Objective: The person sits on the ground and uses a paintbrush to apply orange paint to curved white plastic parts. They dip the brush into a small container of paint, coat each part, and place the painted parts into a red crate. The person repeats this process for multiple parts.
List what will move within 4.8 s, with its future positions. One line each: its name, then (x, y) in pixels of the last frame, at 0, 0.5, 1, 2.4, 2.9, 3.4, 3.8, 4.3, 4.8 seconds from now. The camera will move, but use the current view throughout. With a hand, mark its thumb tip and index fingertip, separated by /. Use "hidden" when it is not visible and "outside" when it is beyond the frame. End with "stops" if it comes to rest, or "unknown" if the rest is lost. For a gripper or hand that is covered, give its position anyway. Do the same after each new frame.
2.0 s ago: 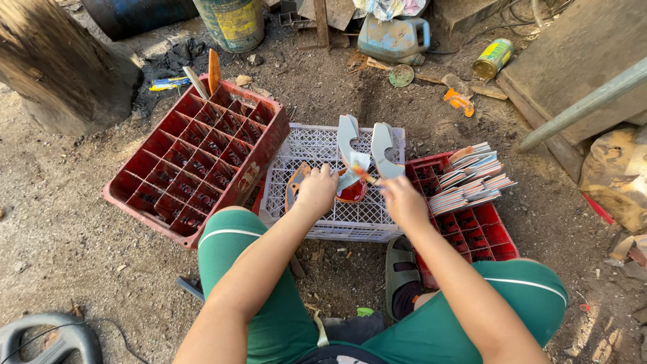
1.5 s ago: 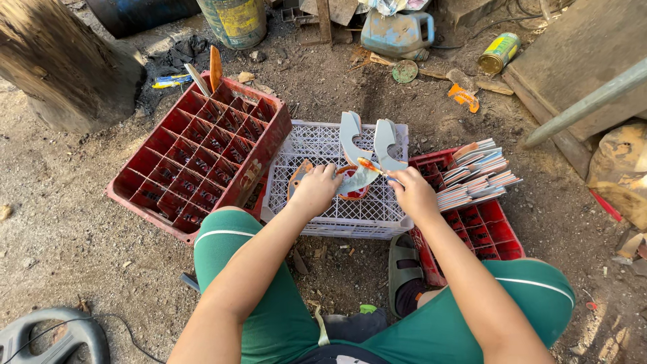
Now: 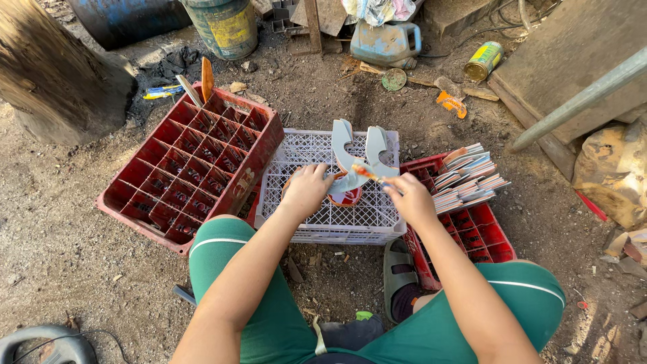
paintbrush with orange-stained bristles: (377, 178) (390, 171) (363, 191) (372, 165) (389, 188) (370, 173) (357, 187) (356, 196) (373, 188)
curved white plastic part: (350, 181) (353, 178) (350, 169) (314, 190) (320, 195) (326, 196) (333, 199) stops
left hand: (318, 191)/(329, 176) (320, 190)/(330, 177) (315, 194)/(326, 175) (303, 193)/(320, 187) (309, 194)/(327, 190) (312, 195)/(333, 192) (317, 197)/(338, 194) (321, 198)/(342, 199) (322, 199)/(343, 201)
right hand: (388, 189)/(388, 180) (390, 185)/(391, 174) (376, 196)/(375, 186) (383, 184)/(384, 177) (394, 195)/(396, 189) (379, 184)/(380, 179) (367, 196)/(367, 188) (375, 200)/(375, 192) (383, 196)/(381, 188)

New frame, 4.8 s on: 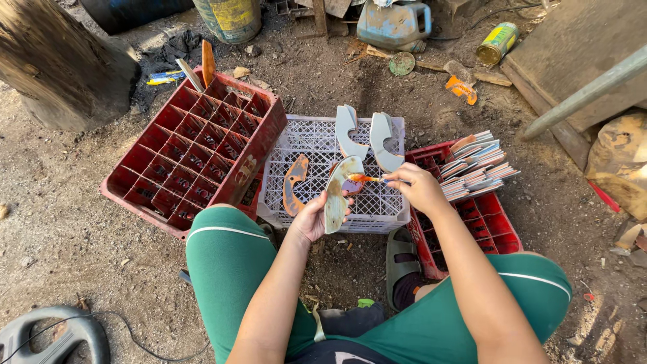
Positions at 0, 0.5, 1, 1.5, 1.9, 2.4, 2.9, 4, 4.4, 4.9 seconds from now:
paintbrush with orange-stained bristles: (375, 179) (373, 181) (353, 187) (368, 169) (367, 178) (378, 166) (370, 176) (374, 182) (374, 184) (367, 199)
right hand: (385, 188)/(383, 179) (389, 186)/(387, 178) (367, 193)/(369, 186) (372, 184)/(375, 178) (370, 190)/(373, 182) (383, 181)/(386, 174) (376, 186)/(378, 181) (382, 194)/(383, 187) (386, 190)/(388, 183) (377, 204)/(379, 196)

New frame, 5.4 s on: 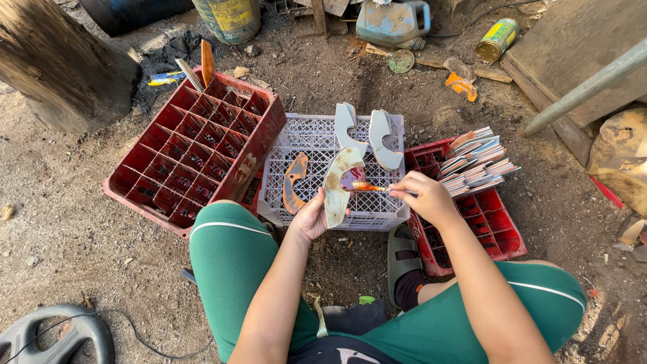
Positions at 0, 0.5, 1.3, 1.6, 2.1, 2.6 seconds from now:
paintbrush with orange-stained bristles: (382, 189) (370, 194) (380, 174) (373, 183) (366, 191) (361, 161)
curved white plastic part: (336, 186) (342, 190) (339, 175) (248, 129) hidden hidden
left hand: (319, 187)/(343, 188) (326, 191)/(349, 193) (330, 190)/(335, 178) (229, 144)/(224, 117) (224, 84)/(225, 78) (214, 92)/(229, 82)
right hand: (391, 198)/(392, 190) (380, 198)/(380, 190) (387, 183)/(391, 167) (382, 189)/(385, 182) (375, 202)/(374, 188) (335, 128)/(338, 118)

